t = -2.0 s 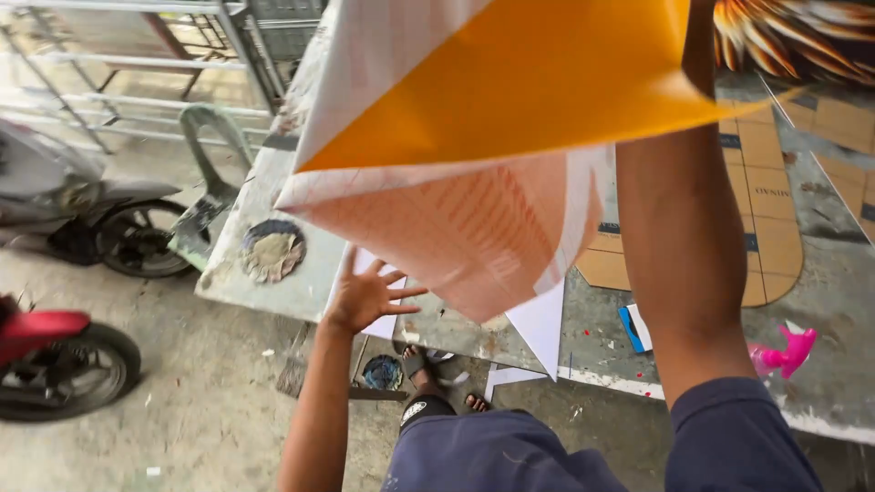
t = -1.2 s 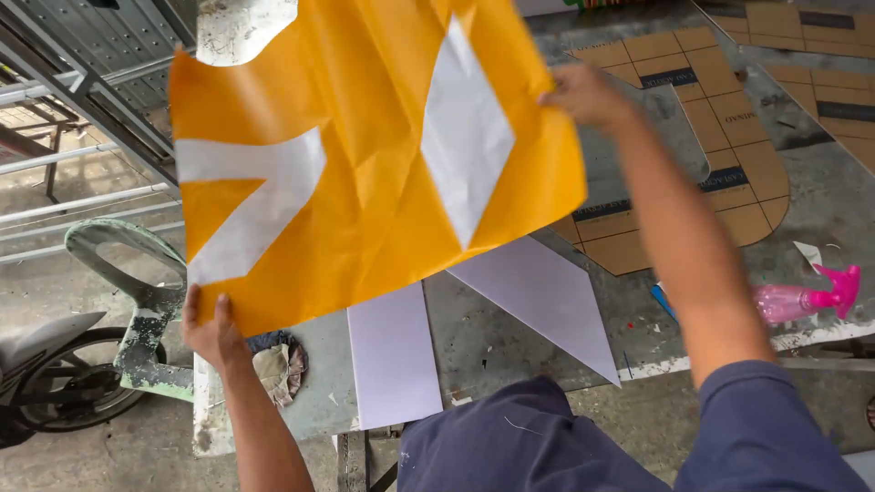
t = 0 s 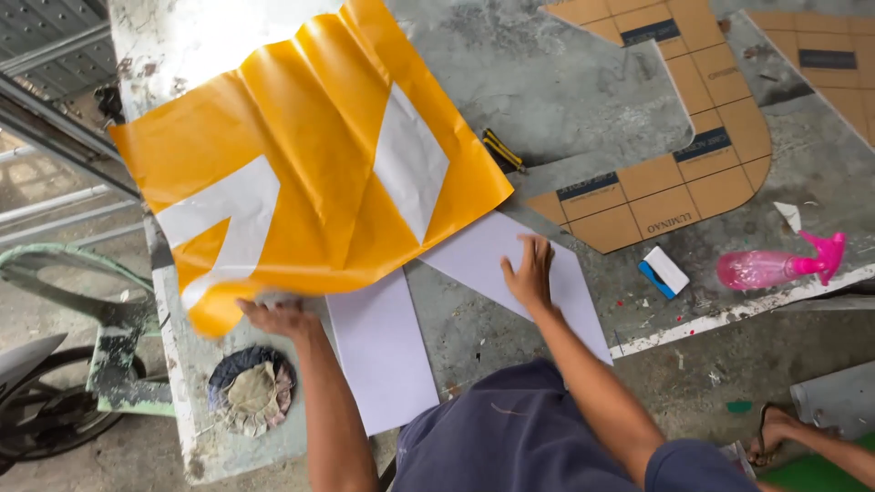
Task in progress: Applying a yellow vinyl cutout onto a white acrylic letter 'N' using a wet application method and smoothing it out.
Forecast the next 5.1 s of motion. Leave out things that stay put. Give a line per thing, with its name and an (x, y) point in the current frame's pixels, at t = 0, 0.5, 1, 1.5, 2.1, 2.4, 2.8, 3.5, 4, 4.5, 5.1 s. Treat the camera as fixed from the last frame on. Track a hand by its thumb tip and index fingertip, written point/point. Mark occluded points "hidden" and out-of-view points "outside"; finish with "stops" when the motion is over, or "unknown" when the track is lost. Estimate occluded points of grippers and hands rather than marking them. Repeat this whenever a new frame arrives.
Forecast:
yellow vinyl sheet with cutouts: (312, 171) (294, 135) (257, 65) (280, 86) stops
white V-shaped acrylic letter piece: (424, 257) (424, 257) (424, 257) (403, 229) (422, 250) (417, 252) (405, 248) (412, 234) stops
pink spray bottle: (777, 267) (777, 267) (777, 267) (777, 267) (777, 267) (777, 267) (775, 261) (697, 391) (691, 422) (700, 420) (714, 442)
left hand: (231, 287)/(241, 287) (323, 210)/(315, 210) (270, 144)/(259, 140) (369, 303)/(331, 295) (396, 356)/(366, 344) (399, 420)/(376, 440) (400, 412)/(384, 418) (389, 435)/(390, 422) (486, 418)/(476, 419) (536, 351)/(529, 344) (563, 289)/(568, 269)
right hand: (502, 260)/(516, 239) (522, 303)/(531, 280) (520, 302)/(531, 278) (523, 317)/(531, 246) (551, 325)/(562, 269) (659, 295)/(684, 279) (790, 247)/(835, 246) (660, 356)/(655, 341) (656, 380)/(649, 372) (666, 379)/(666, 368) (682, 402)/(686, 385)

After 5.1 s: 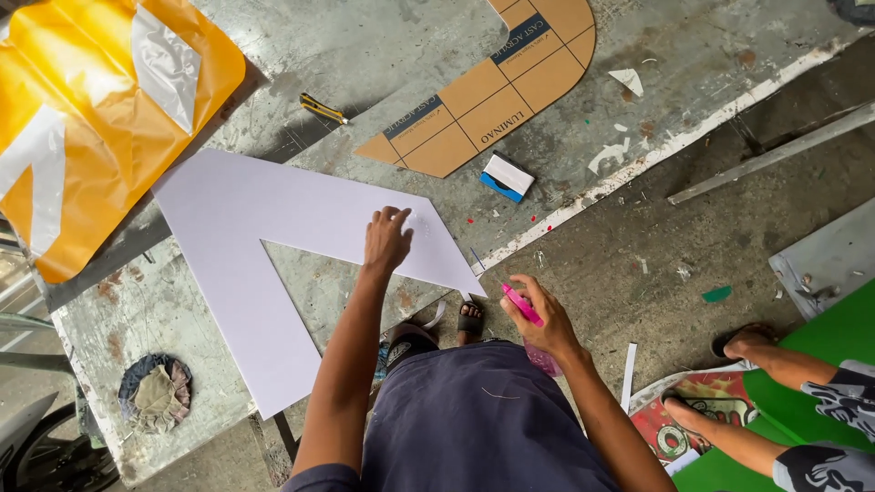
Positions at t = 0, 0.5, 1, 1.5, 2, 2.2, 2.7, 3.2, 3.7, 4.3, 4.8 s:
left hand: (409, 229)/(408, 209) (412, 236)/(418, 215) (412, 249)/(418, 221) (407, 243)/(417, 216) (407, 247)/(417, 218) (408, 241)/(418, 213) (416, 219)/(410, 208) (415, 213)/(405, 216) (413, 208)/(400, 213) (416, 218)/(403, 219) (413, 203)/(396, 217)
right hand: (506, 303)/(512, 286) (516, 304)/(523, 279) (507, 307)/(513, 280) (509, 309)/(515, 281) (503, 308)/(509, 279) (504, 313)/(511, 284) (501, 317)/(507, 288) (509, 321)/(518, 291) (517, 318)/(528, 288) (511, 316)/(522, 285) (501, 312)/(506, 304)

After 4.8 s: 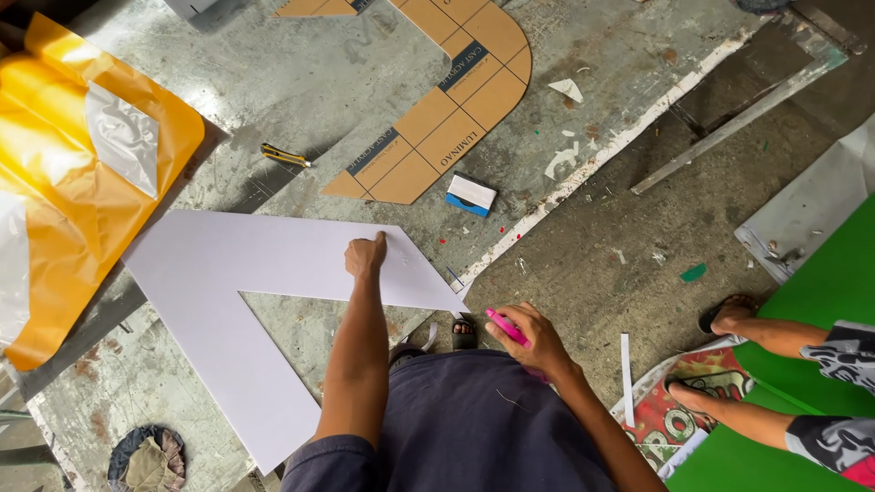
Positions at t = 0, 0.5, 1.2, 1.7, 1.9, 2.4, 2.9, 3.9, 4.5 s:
pink spray bottle: (521, 343) (508, 331) (555, 382) (535, 384) (523, 388) (533, 404) (510, 432) (563, 439) (542, 418)
blue and white squeegee: (470, 195) (470, 195) (477, 196) (292, 240) (352, 242) (361, 243) (477, 313) (485, 316) (467, 292)
left hand: (389, 233)/(374, 249) (345, 326)/(337, 323) (496, 206)/(449, 184) (308, 241)/(302, 233) (356, 251)/(358, 237) (372, 244)/(378, 240) (471, 321)/(479, 303) (488, 319)/(490, 309) (443, 297)/(448, 281)
right hand: (488, 327)/(492, 317) (471, 317)/(479, 311) (524, 361)/(532, 327) (504, 358)/(510, 327) (495, 361)/(502, 330) (519, 364)/(536, 339) (507, 389)/(528, 369) (548, 398)/(562, 371) (522, 374)/(519, 366)

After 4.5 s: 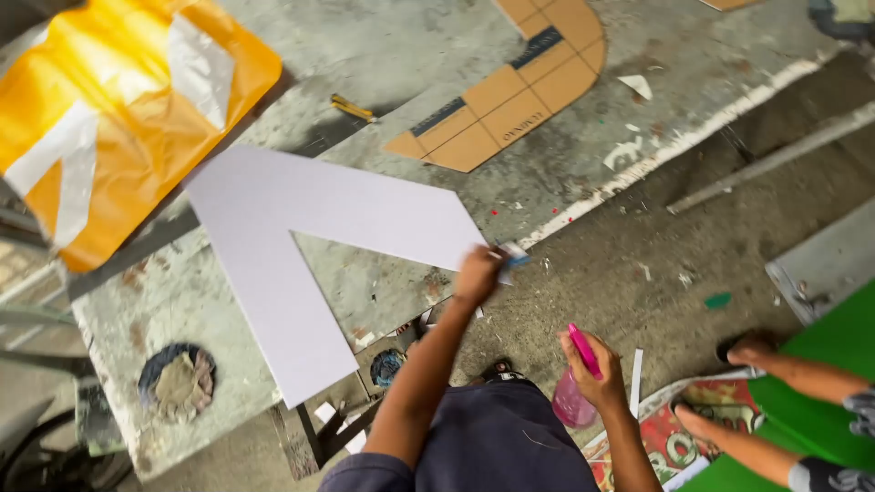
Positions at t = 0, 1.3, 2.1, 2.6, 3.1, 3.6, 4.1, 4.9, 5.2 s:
pink spray bottle: (577, 383) (355, 235) (273, 213) (339, 270) (395, 344) (423, 308) (419, 252) (346, 212) (366, 208)
blue and white squeegee: (510, 260) (175, 331) (175, 331) (175, 331) (175, 331) (175, 331) (175, 331) (175, 331) (172, 324)
left hand: (482, 263)/(489, 249) (178, 285)/(147, 282) (166, 294)/(153, 296) (290, 473)/(284, 474) (350, 482)/outside outside (217, 454)/(204, 464) (219, 327)/(185, 348) (212, 325)/(187, 349)
right hand: (563, 338)/(557, 332) (308, 209)/(317, 201) (217, 188)/(232, 182) (284, 259)/(292, 247) (342, 355)/(338, 340) (370, 307)/(373, 299) (371, 228)/(376, 214) (301, 202)/(303, 186) (316, 189)/(320, 174)

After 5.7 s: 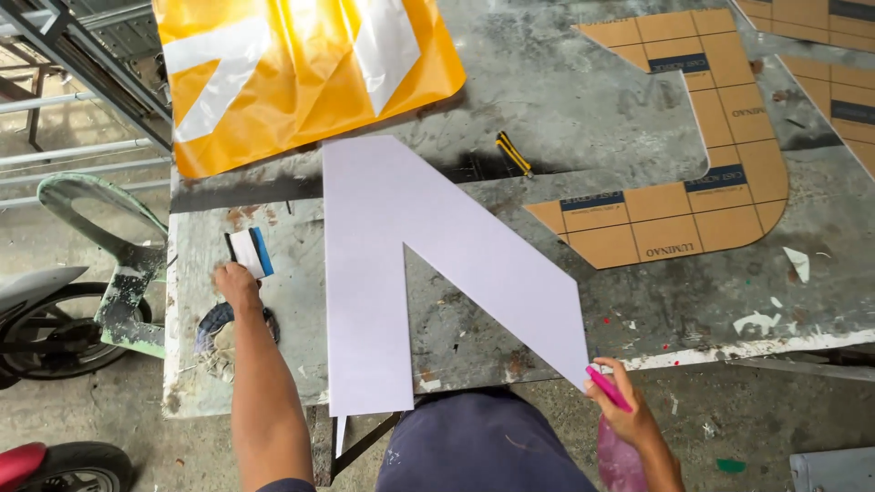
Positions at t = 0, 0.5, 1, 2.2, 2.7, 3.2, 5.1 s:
pink spray bottle: (618, 437) (594, 434) (584, 461) outside outside outside hidden
blue and white squeegee: (249, 253) (338, 137) (418, 163) (331, 149) (365, 160) (531, 298) (324, 141)
left hand: (233, 260)/(244, 261) (328, 151)/(327, 147) (406, 179)/(408, 166) (327, 151)/(325, 165) (355, 171)/(360, 163) (510, 311)/(524, 296) (336, 138)/(320, 143)
right hand: (591, 380)/(596, 366) (593, 391)/(606, 368) (594, 419)/(610, 398) (636, 456)/(652, 441) (623, 462)/(639, 443) (648, 472)/(657, 449) unknown

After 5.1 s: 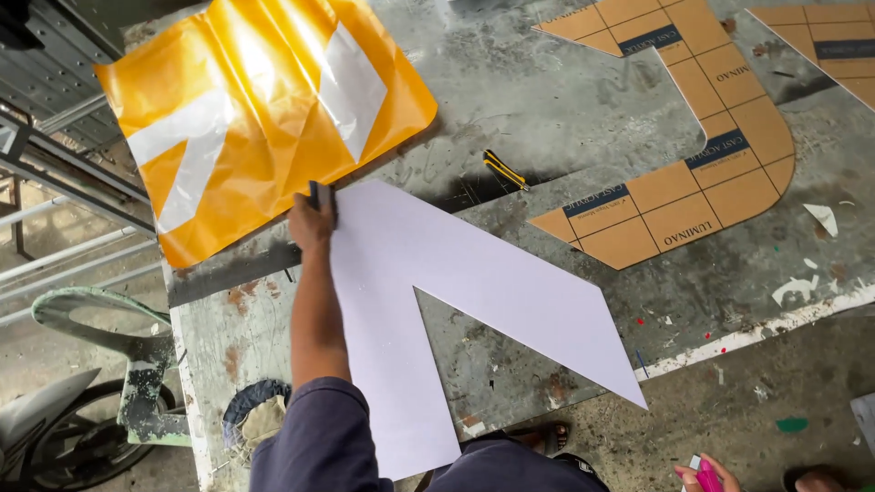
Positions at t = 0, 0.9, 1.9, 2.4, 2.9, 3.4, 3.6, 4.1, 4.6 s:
pink spray bottle: hidden (664, 482) outside outside outside outside outside outside outside
blue and white squeegee: (321, 200) (343, 245) (365, 393) (351, 241) (391, 305) outside (407, 491) (394, 276) (411, 315)
left hand: (331, 191)/(316, 200) (325, 248)/(329, 251) (358, 400)/(353, 392) (339, 248)/(346, 239) (375, 314)/(385, 311) outside outside (390, 288)/(389, 277) (390, 322)/(407, 319)

